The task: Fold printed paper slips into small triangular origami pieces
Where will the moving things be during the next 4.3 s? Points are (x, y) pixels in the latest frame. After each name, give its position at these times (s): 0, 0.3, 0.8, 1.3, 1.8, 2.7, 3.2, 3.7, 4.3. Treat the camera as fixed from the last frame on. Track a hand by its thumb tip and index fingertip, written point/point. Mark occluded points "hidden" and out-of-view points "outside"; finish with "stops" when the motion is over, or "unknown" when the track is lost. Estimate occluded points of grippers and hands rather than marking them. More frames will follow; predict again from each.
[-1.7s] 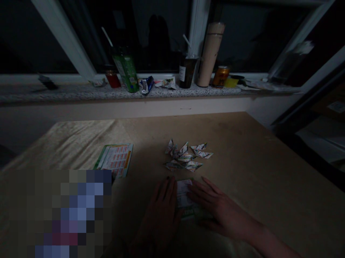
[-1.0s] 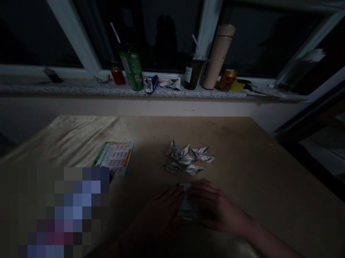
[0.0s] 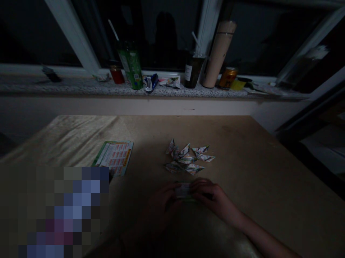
left hand: (180, 202)/(178, 205) (180, 195)/(181, 195) (181, 214)/(184, 192) (185, 231)/(191, 198) (185, 230)/(189, 197) (184, 226)/(187, 196) (182, 227)/(187, 198) (184, 226)/(187, 198) (187, 229)/(188, 196)
right hand: (192, 196)/(191, 201) (192, 193)/(191, 196) (189, 185)/(189, 189) (189, 185)/(188, 186) (189, 185)/(186, 184) (188, 187)/(184, 179) (189, 189)/(185, 183) (188, 189)/(184, 186) (189, 188)/(186, 182)

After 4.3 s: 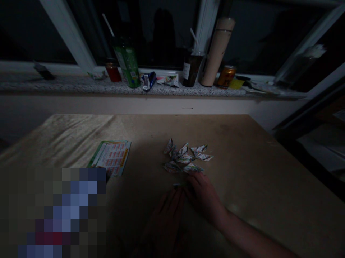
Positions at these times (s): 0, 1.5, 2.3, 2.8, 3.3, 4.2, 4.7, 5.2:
left hand: (185, 228)/(187, 196) (191, 234)/(188, 196) (193, 235)/(186, 196) (170, 233)/(179, 198) (172, 233)/(180, 201) (171, 233)/(180, 203) (171, 231)/(179, 205) (172, 234)/(180, 205)
right hand: (187, 187)/(185, 182) (197, 226)/(188, 199) (198, 228)/(186, 200) (198, 224)/(186, 200) (196, 221)/(184, 200) (192, 225)/(181, 195) (192, 224)/(181, 195) (192, 226)/(179, 198)

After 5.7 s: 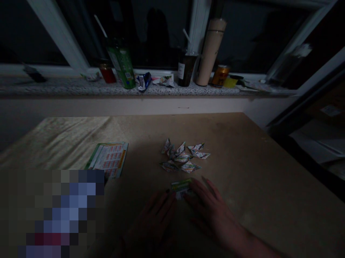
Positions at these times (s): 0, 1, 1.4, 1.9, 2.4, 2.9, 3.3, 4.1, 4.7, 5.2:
green and white printed paper slip: (181, 188) (181, 188) (181, 189) (185, 187) (184, 188) (181, 191) (180, 194) (180, 198) (181, 191) (180, 192)
left hand: (171, 234)/(179, 204) (181, 238)/(183, 201) (179, 239)/(184, 201) (187, 226)/(185, 187) (178, 207)/(184, 187) (174, 198)/(180, 185) (173, 200)/(179, 189) (168, 198)/(178, 192) (166, 197)/(176, 190) (177, 224)/(183, 195)

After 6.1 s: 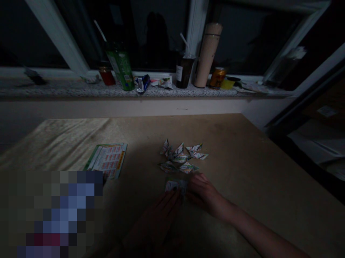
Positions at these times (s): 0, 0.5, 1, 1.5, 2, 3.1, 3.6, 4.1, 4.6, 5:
left hand: (178, 239)/(185, 199) (178, 243)/(184, 199) (177, 243)/(184, 199) (179, 242)/(184, 199) (179, 241)/(184, 198) (181, 245)/(185, 198) (185, 247)/(186, 199) (185, 242)/(186, 200) (184, 241)/(187, 202) (185, 246)/(185, 205)
right hand: (186, 194)/(188, 197) (187, 186)/(189, 190) (187, 187)/(189, 189) (186, 186)/(188, 188) (186, 185)/(187, 186) (186, 188)/(186, 186) (196, 215)/(186, 198) (194, 218)/(185, 198) stops

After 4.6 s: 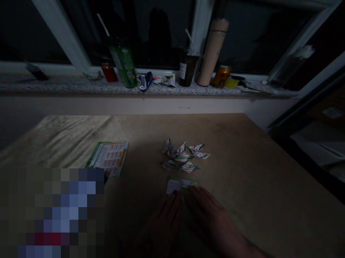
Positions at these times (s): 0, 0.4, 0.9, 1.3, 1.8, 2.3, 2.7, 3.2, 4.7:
green and white printed paper slip: (181, 188) (181, 188) (182, 188) (181, 188) (182, 188) (180, 190) (179, 191) (191, 194) (187, 195)
left hand: (186, 240)/(189, 201) (186, 245)/(186, 204) (185, 246)/(187, 204) (186, 247)/(187, 205) (185, 247)/(185, 205) (175, 209)/(182, 204) (175, 211)/(185, 208) (173, 211)/(184, 204) (182, 217)/(186, 199)
right hand: (194, 217)/(185, 199) (195, 218)/(185, 198) (197, 212)/(188, 195) (198, 208)/(192, 190) (199, 204)/(193, 189) (195, 205)/(188, 199) (191, 202)/(185, 198) (196, 199)/(192, 180) (192, 215)/(190, 199)

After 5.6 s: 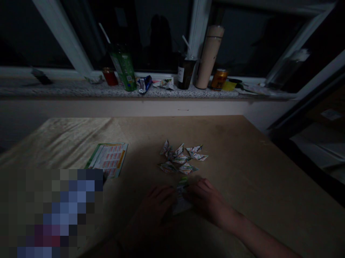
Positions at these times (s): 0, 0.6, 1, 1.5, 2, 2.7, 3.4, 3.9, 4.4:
green and white printed paper slip: (182, 196) (182, 188) (179, 188) (178, 188) (179, 188) stops
left hand: (179, 218)/(180, 199) (174, 199)/(174, 194) (171, 192)/(173, 192) (172, 194)/(173, 187) (191, 244)/(187, 199) (186, 236)/(186, 195) (187, 243)/(186, 195) (189, 238)/(183, 196) (185, 233)/(179, 196)
right hand: (190, 203)/(184, 200) (189, 198)/(191, 197) (187, 192)/(194, 196) (188, 188)/(190, 192) (188, 186)/(187, 189) (189, 186)/(188, 188) (190, 189)/(184, 185) (190, 216)/(182, 197) (189, 213)/(181, 195)

